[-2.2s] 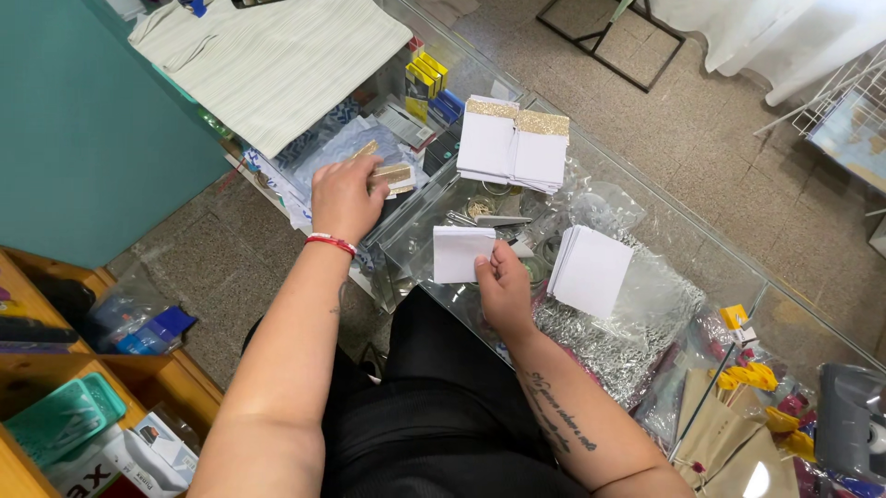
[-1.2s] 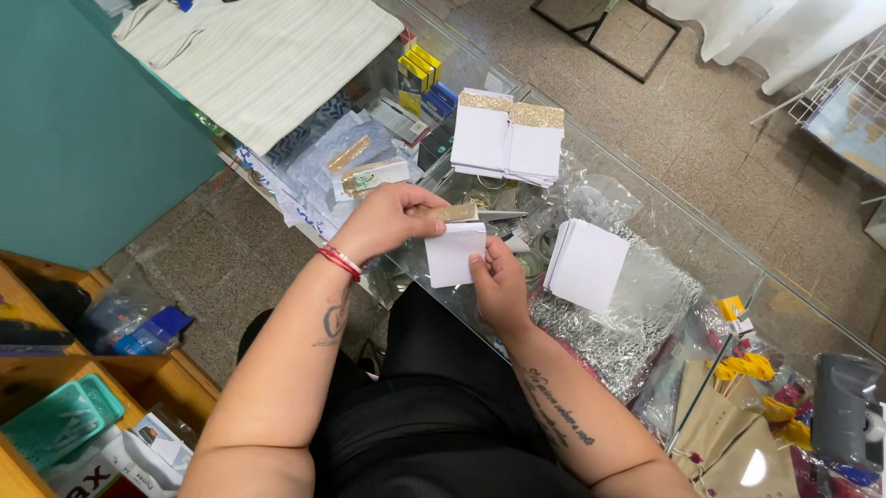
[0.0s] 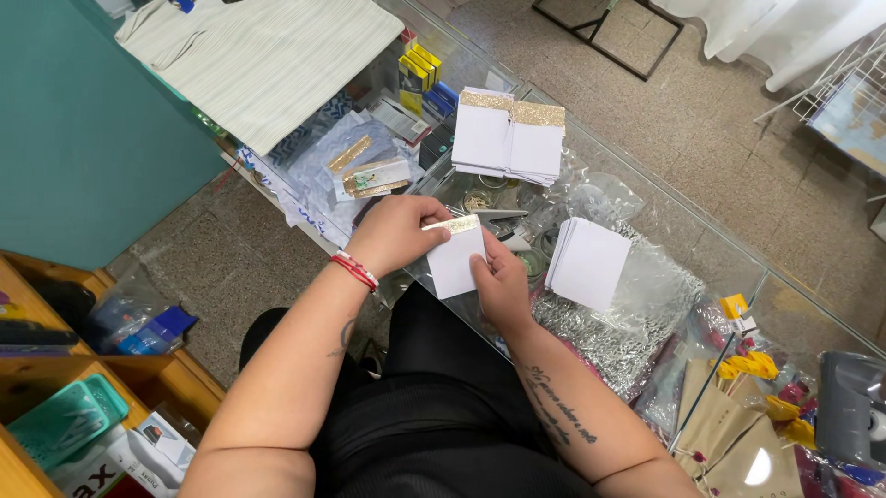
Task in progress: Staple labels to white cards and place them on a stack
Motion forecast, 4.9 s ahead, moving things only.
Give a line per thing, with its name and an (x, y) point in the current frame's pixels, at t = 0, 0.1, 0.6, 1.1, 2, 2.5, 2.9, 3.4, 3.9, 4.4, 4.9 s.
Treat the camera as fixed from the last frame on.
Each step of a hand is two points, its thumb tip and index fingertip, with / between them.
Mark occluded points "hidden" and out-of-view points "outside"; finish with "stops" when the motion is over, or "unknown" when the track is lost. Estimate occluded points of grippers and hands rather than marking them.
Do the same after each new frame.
small bundle of white cards: (454, 259) (454, 259) (455, 262) (454, 265) (455, 264) (465, 215) (463, 212) (467, 209) (446, 220) (403, 190) (396, 186)
gold glitter label: (453, 224) (453, 224) (452, 226) (453, 230) (458, 228) (455, 234) (453, 240) (450, 247) (448, 260) (425, 226) (422, 219)
metal plier stapler: (500, 217) (500, 217) (500, 217) (500, 217) (500, 217) (500, 217) (500, 217) (500, 217) (500, 217) (500, 217) (433, 239)
left hand: (445, 234)/(447, 225) (445, 234)/(447, 224) (446, 233)/(448, 226) (447, 238)/(448, 236) (454, 234)/(455, 232) (457, 224)/(467, 220) (468, 247)/(477, 238) (427, 214)/(441, 231) (437, 258)/(435, 263) (406, 228)/(411, 240) (401, 222)/(408, 232)
right hand: (475, 255)/(476, 221) (475, 255)/(476, 221) (473, 256)/(475, 221) (472, 259)/(473, 222) (471, 259)/(473, 224) (495, 244)/(461, 249) (484, 244)/(476, 255) (471, 252)/(470, 258) (464, 254)/(463, 258) (468, 247)/(493, 200) (454, 247)/(485, 214)

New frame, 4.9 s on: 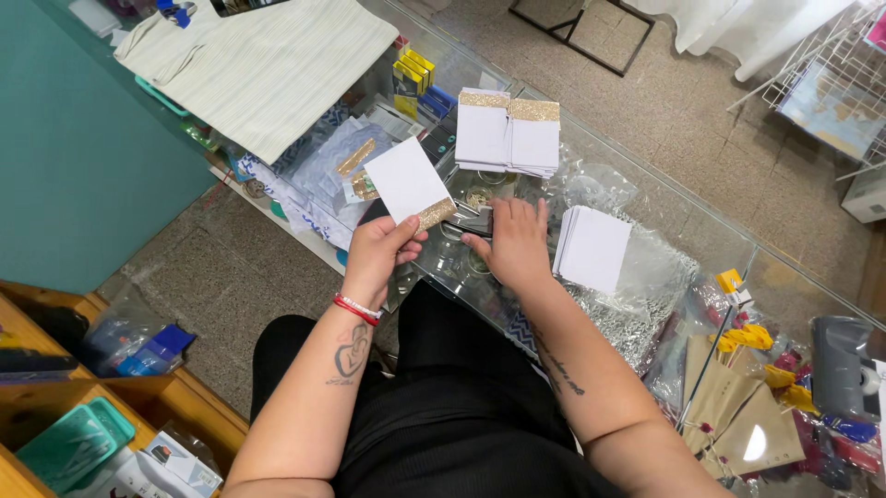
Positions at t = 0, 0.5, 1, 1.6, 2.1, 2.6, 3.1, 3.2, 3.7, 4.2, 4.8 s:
small bundle of white cards: (408, 183) (424, 168) (454, 168) (470, 169) (470, 169) (467, 168) (415, 151) (413, 155) (416, 156) (440, 162) (422, 148)
gold glitter label: (435, 213) (454, 198) (486, 200) (502, 201) (502, 199) (501, 201) (447, 185) (445, 188) (428, 196) (428, 201) (400, 180)
metal plier stapler: (472, 220) (471, 227) (486, 230) (497, 230) (497, 230) (498, 232) (474, 227) (472, 227) (469, 231) stops
left hand: (416, 217)/(421, 227) (436, 206)/(440, 213) (460, 208)/(463, 213) (476, 213)/(474, 222) (474, 217)/(472, 226) (472, 213)/(472, 220) (430, 199)/(427, 208) (428, 203)/(423, 208) (421, 202)/(412, 195) (425, 205)/(416, 200) (421, 196)/(396, 176)
right hand: (464, 240)/(491, 207) (462, 244)/(471, 218) (466, 236)/(476, 231) (475, 232)/(492, 242) (478, 234)/(489, 241) (476, 234)/(491, 229) (459, 252)/(493, 228) (460, 252)/(494, 227) (461, 259)/(484, 221) stops

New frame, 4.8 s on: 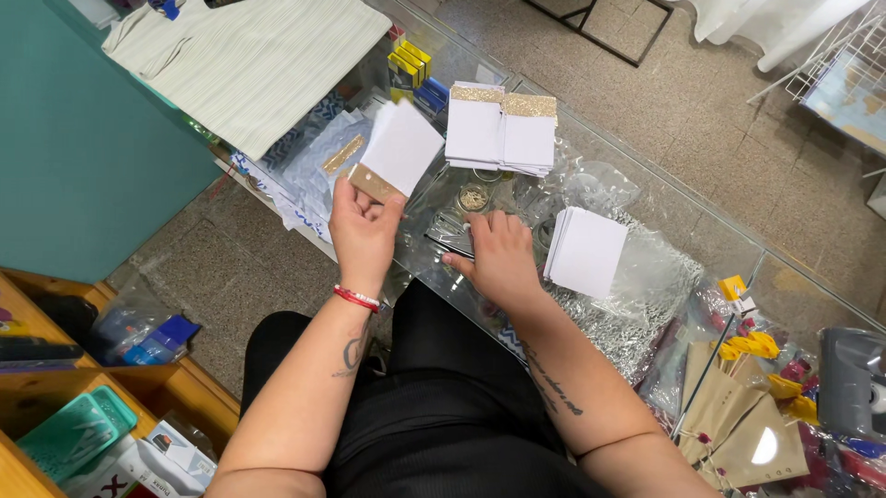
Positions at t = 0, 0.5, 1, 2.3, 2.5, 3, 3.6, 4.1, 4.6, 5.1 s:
small bundle of white cards: (400, 149) (438, 147) (470, 123) stops
gold glitter label: (372, 184) (434, 105) (474, 87) stops
metal plier stapler: (453, 238) (462, 233) (470, 228) (463, 247) (462, 255) (483, 254) (453, 233) stops
small bundle of white cards: hidden hidden hidden hidden hidden hidden (592, 249) (590, 244) (506, 257) (490, 265)
left hand: (400, 198)/(375, 177) (430, 108)/(424, 109) (454, 93)/(447, 77) (448, 241)/(457, 239) (445, 250)/(449, 253) (449, 244)/(458, 245) (491, 276)/(500, 276) (490, 277)/(498, 275) (488, 247)/(500, 260) (489, 254)/(490, 251)
right hand: (447, 260)/(470, 220) (448, 261)/(470, 220) (448, 260)/(471, 219) (446, 264)/(468, 221) (450, 269)/(472, 212) (494, 277)/(510, 224) (569, 297)/(570, 271) (579, 283)/(573, 270) (506, 296)/(485, 279) (556, 291)/(561, 257)

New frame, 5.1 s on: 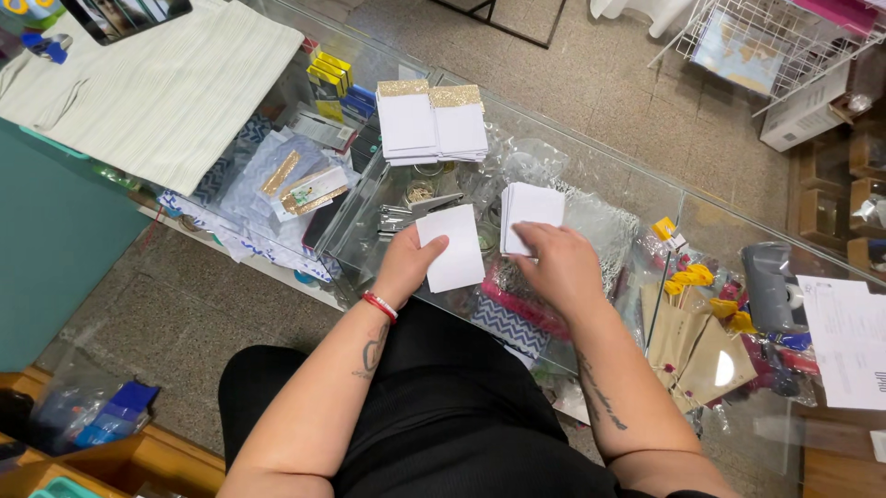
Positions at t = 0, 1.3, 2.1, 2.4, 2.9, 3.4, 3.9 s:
small bundle of white cards: (451, 248) (452, 252) (443, 239) (414, 228) (423, 231) (430, 214) (422, 222)
left hand: (448, 237)/(448, 234) (450, 242)/(451, 236) (415, 218)/(429, 232) (431, 226)/(419, 224) (429, 235)/(417, 216) (428, 220)/(434, 200) (420, 234)/(428, 203)
right hand: (516, 259)/(514, 227) (527, 250)/(522, 241) (453, 259)/(444, 252) (422, 279)/(417, 269) (443, 235)/(443, 191) (447, 244)/(454, 188) (439, 251)/(439, 193)

